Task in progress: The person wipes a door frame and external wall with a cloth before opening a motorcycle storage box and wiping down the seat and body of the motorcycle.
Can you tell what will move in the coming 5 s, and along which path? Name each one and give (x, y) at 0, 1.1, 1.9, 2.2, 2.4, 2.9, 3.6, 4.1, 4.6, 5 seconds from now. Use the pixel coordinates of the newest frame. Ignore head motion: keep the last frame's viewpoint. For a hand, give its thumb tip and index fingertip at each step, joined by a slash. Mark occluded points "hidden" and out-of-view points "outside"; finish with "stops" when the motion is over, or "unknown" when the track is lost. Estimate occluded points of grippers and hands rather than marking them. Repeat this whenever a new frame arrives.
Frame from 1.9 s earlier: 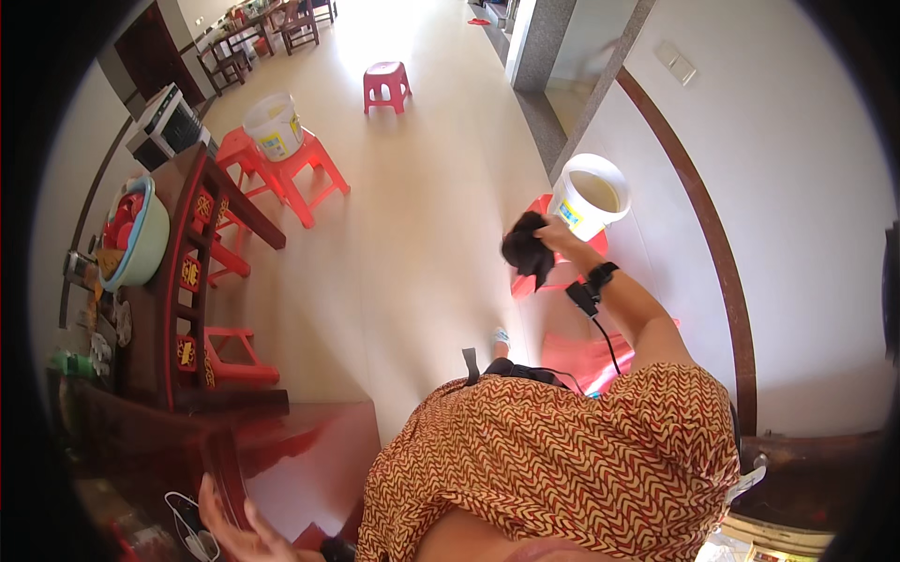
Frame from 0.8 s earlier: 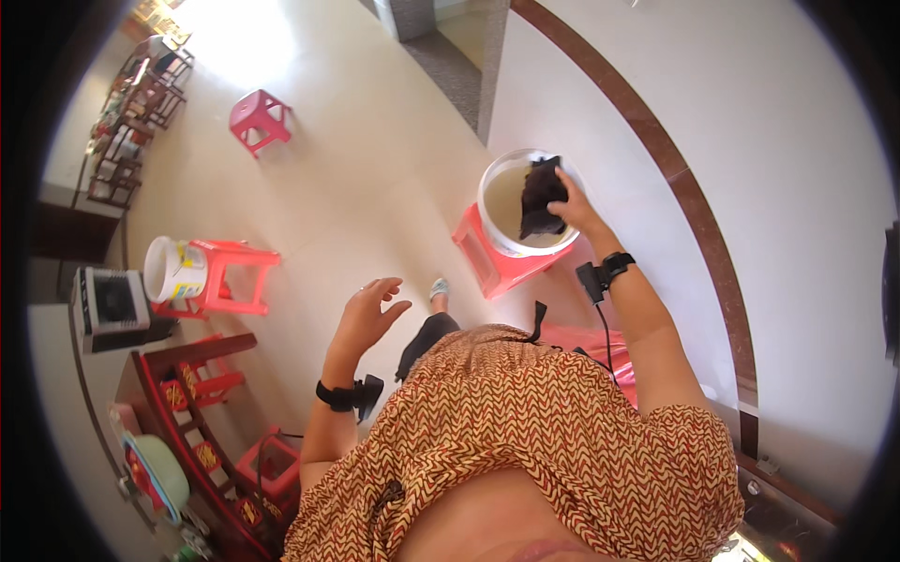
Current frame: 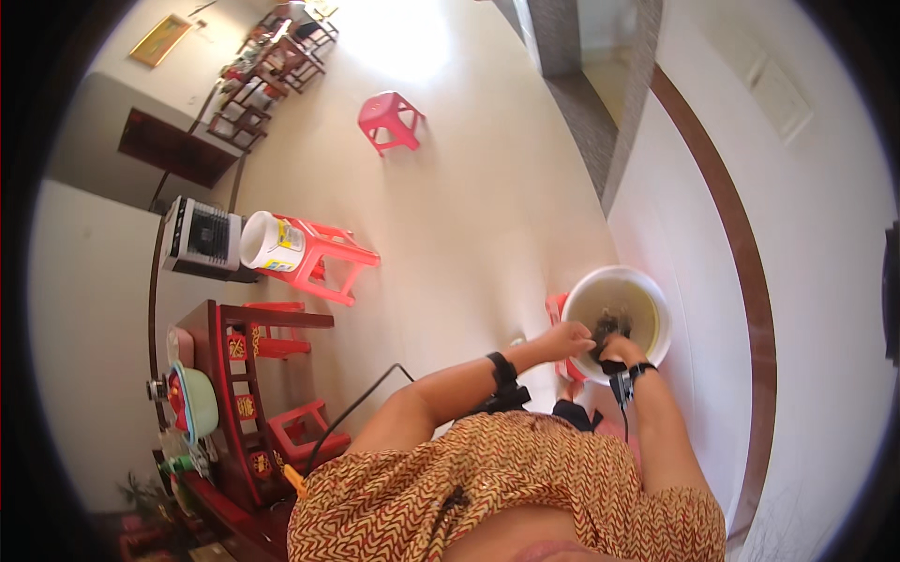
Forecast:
black cloth: (609, 334) (579, 346) (618, 349) (620, 357) (616, 360) (623, 361) (640, 372) (628, 370) (613, 348) (602, 368)
left hand: (590, 344)/(587, 338) (591, 342)/(584, 329) (608, 336)/(612, 345) (618, 329)/(625, 347) (618, 325)/(616, 333) (635, 364)/(633, 373) (642, 377)/(641, 394) (636, 381)/(633, 383) (613, 377)/(607, 366) (601, 386)/(596, 372)
right hand: (604, 356)/(602, 348) (571, 368)/(572, 352) (628, 335)/(626, 330) (636, 330)/(619, 329) (629, 334)/(622, 331) (631, 332)/(631, 331) (686, 339)/(634, 321) (633, 337)/(634, 344) (624, 317)/(621, 327) (613, 338)/(609, 347)

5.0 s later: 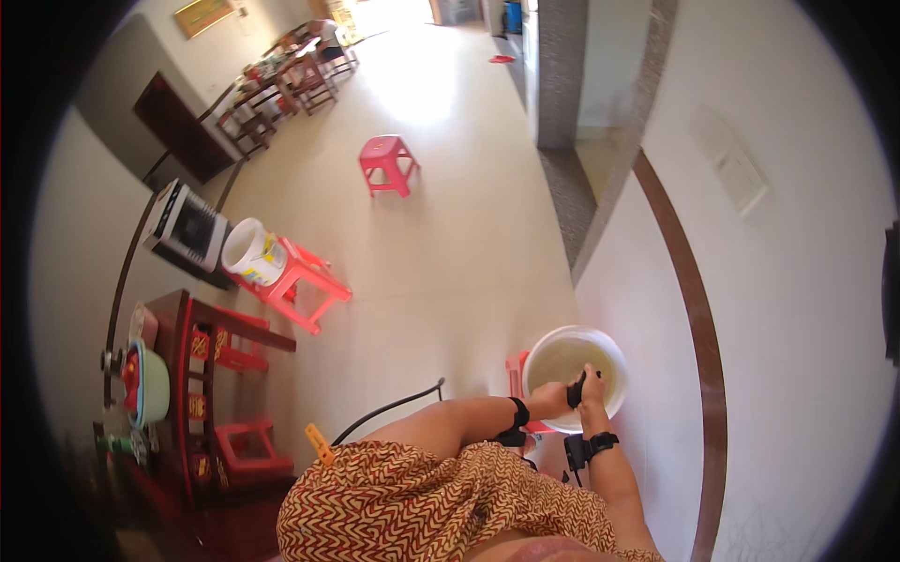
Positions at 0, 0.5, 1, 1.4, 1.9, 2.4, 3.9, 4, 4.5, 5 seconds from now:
black cloth: (577, 391) (530, 561) outside outside hidden hidden hidden hidden hidden hidden
left hand: (576, 407)/(571, 395) outside/(537, 553) (495, 550)/(518, 537) outside unknown
right hand: (587, 363)/(583, 371) outside/(558, 556) outside unknown

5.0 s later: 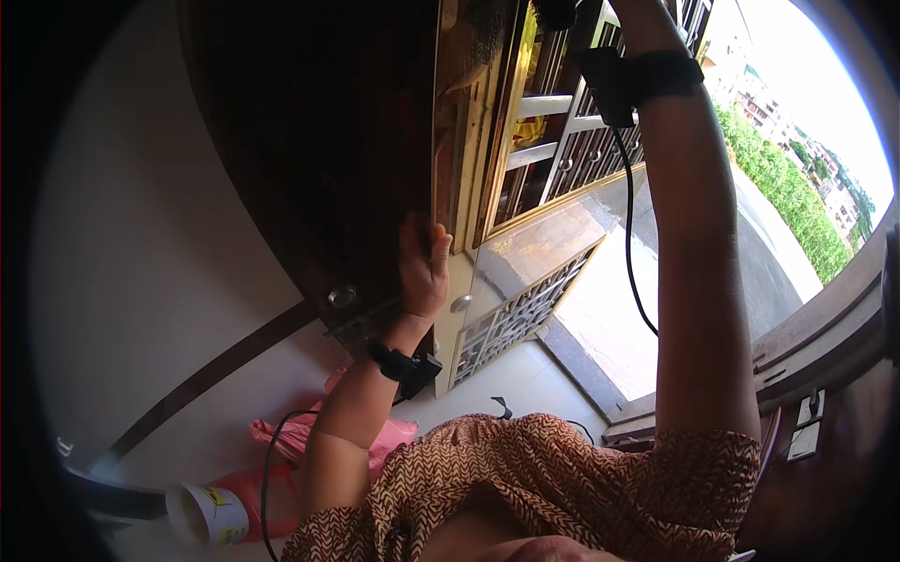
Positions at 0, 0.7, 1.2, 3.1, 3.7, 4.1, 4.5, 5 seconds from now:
black cloth: (557, 13) (646, 153) (666, 150) (623, 228) (517, 264) (514, 221) outside (544, 74)
left hand: (449, 236)/(421, 215) (497, 200)/(470, 183) (494, 215)/(469, 216) (505, 220)/(484, 221) (523, 180)/(493, 164) (481, 187)/(449, 171) (475, 194)/(456, 177) (455, 178)/(472, 169)

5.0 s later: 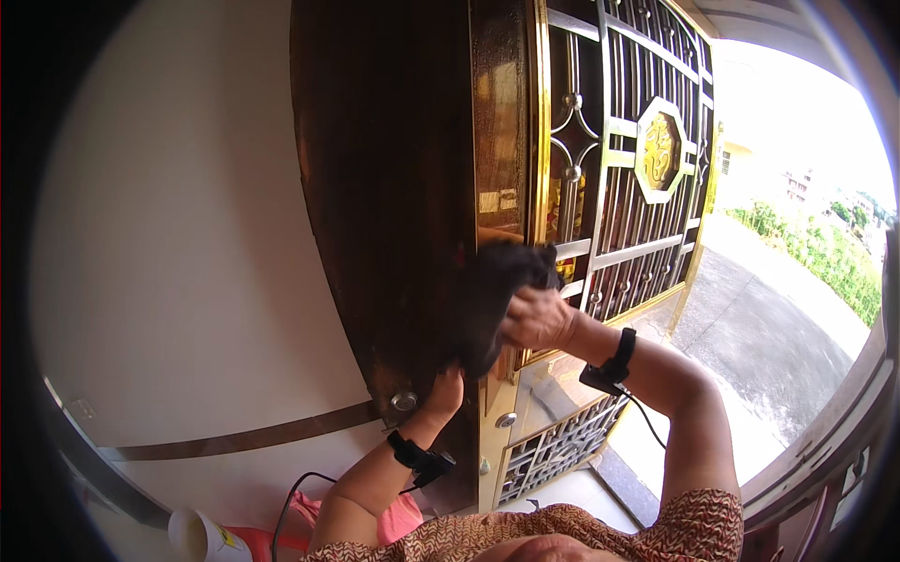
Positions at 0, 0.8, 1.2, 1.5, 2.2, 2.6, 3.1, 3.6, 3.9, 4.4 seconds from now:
black cloth: (495, 292) (653, 82) (678, 159) (673, 164) (685, 178) (672, 174) (699, 156) (693, 196) (689, 214) (706, 204)
left hand: (458, 352)/(477, 342) (540, 268)/(521, 251) (540, 264)/(524, 247) (551, 264)/(531, 248) (557, 274)/(539, 257) (559, 274)/(538, 253) (576, 267)/(547, 255) (573, 269)/(546, 269) (568, 272)/(539, 272) (587, 262)/(567, 261)
right hand: (496, 319)/(485, 300) (638, 78)/(644, 67) (668, 144)/(668, 139) (660, 164)/(659, 151) (674, 174)/(679, 165) (659, 161)/(664, 153) (688, 148)/(695, 142) (702, 195)/(707, 188) (704, 203)/(708, 197) (708, 186)/(711, 181)

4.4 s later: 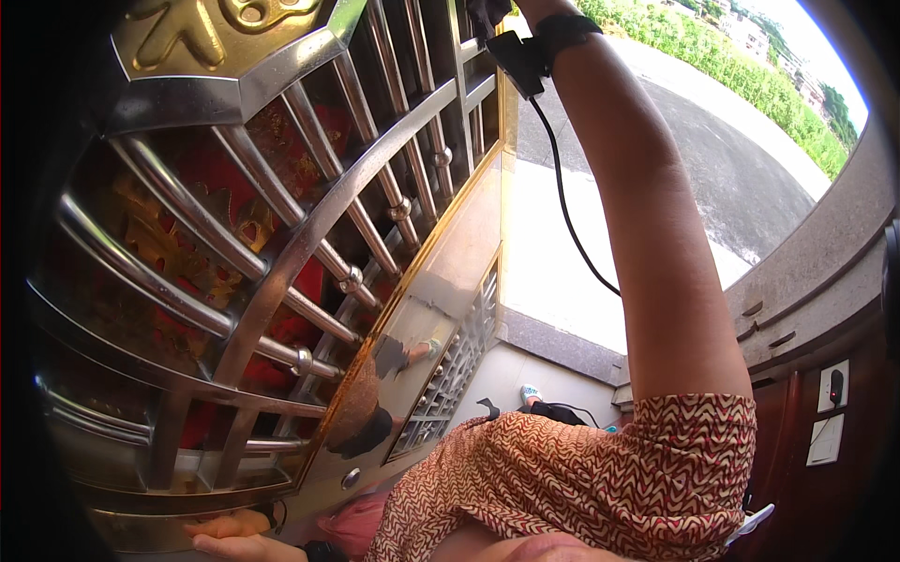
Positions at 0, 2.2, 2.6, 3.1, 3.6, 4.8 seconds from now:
black cloth: (485, 14) outside outside outside (486, 50) outside
left hand: (196, 533)/(182, 530) (557, 61)/(550, 45) (574, 23)/(566, 3) (546, 11)/outside (573, 11)/outside (437, 29)/(432, 21)
right hand: outside outside outside outside (484, 45)/(479, 48) outside

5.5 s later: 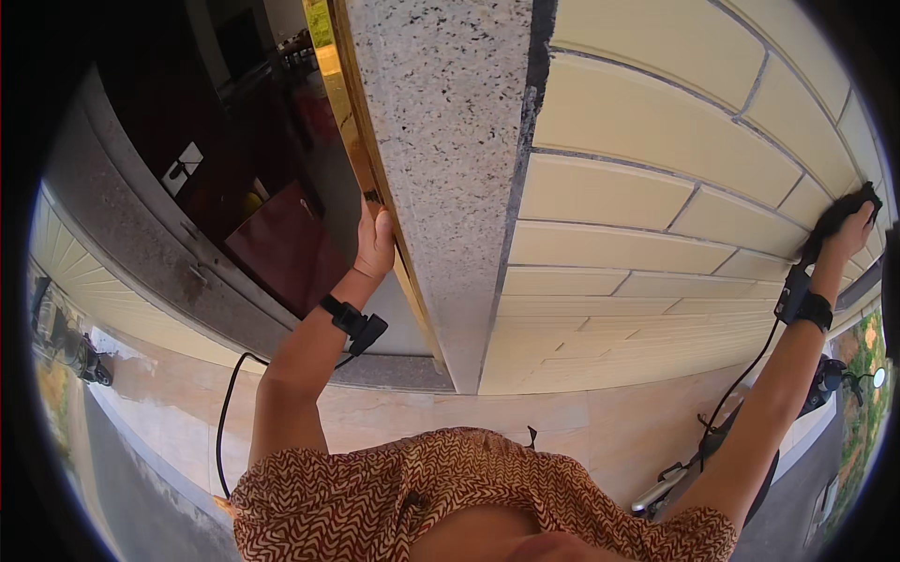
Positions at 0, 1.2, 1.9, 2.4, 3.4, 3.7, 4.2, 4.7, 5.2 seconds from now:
black cloth: (841, 219) outside (417, 473) (258, 394) (790, 399) (774, 382) (654, 370) (562, 387) (682, 376)
left hand: (400, 206)/(398, 181) (166, 469)/(131, 428) (151, 373)/(140, 361) (193, 359)/(172, 338) (339, 420)/(277, 387) (334, 381)/(286, 354) (448, 344)/(395, 318) (595, 341)/(557, 306) (471, 364)/(404, 335)
right hand: (876, 196)/(871, 195) outside (394, 485)/(439, 489) (259, 386)/(255, 391) (806, 391)/(813, 392) (795, 375)/(788, 377) (679, 358)/(675, 363) (602, 376)/(585, 382) (709, 365)/(690, 370)

